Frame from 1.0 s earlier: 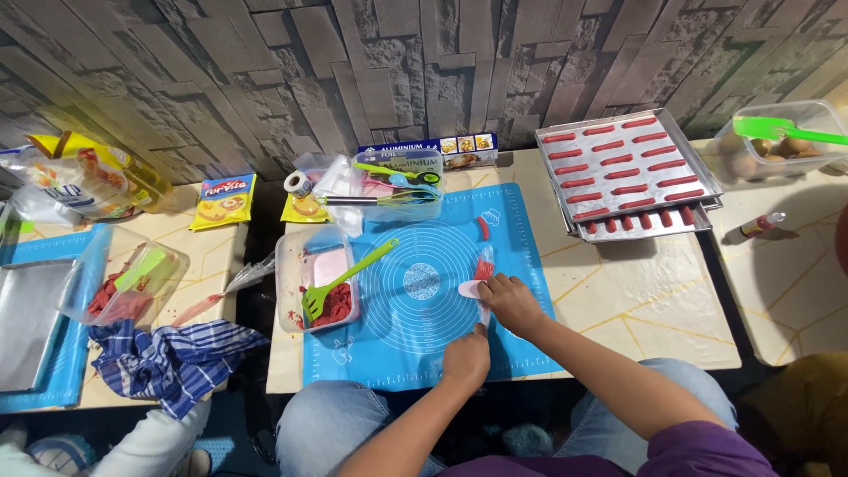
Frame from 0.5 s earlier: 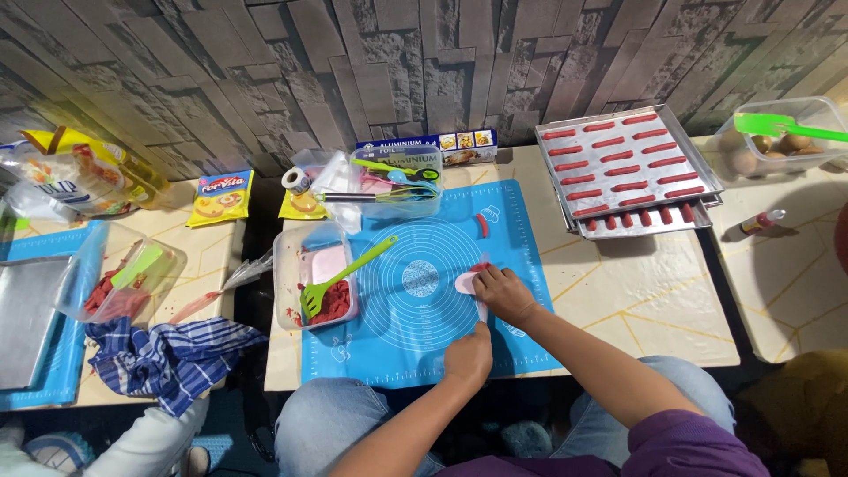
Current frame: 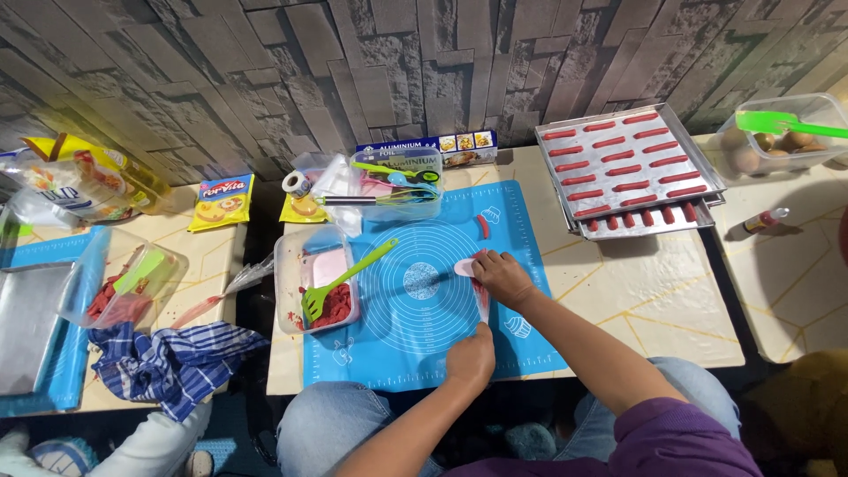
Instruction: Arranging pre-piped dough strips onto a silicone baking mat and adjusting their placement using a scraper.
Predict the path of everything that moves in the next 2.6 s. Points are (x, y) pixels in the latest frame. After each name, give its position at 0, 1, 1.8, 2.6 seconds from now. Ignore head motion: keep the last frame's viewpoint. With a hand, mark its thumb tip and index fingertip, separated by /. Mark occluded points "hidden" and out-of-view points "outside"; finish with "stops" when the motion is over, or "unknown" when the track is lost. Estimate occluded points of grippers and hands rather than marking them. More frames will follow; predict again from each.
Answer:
pale pink scraper: (466, 268) (466, 263) hidden (470, 298)
small red dough strip: hidden (481, 244) (491, 228) (494, 238)
right hand: (475, 269)/(478, 266) (476, 260)/(477, 261) (484, 242)/(482, 240) (491, 298)/(480, 296)

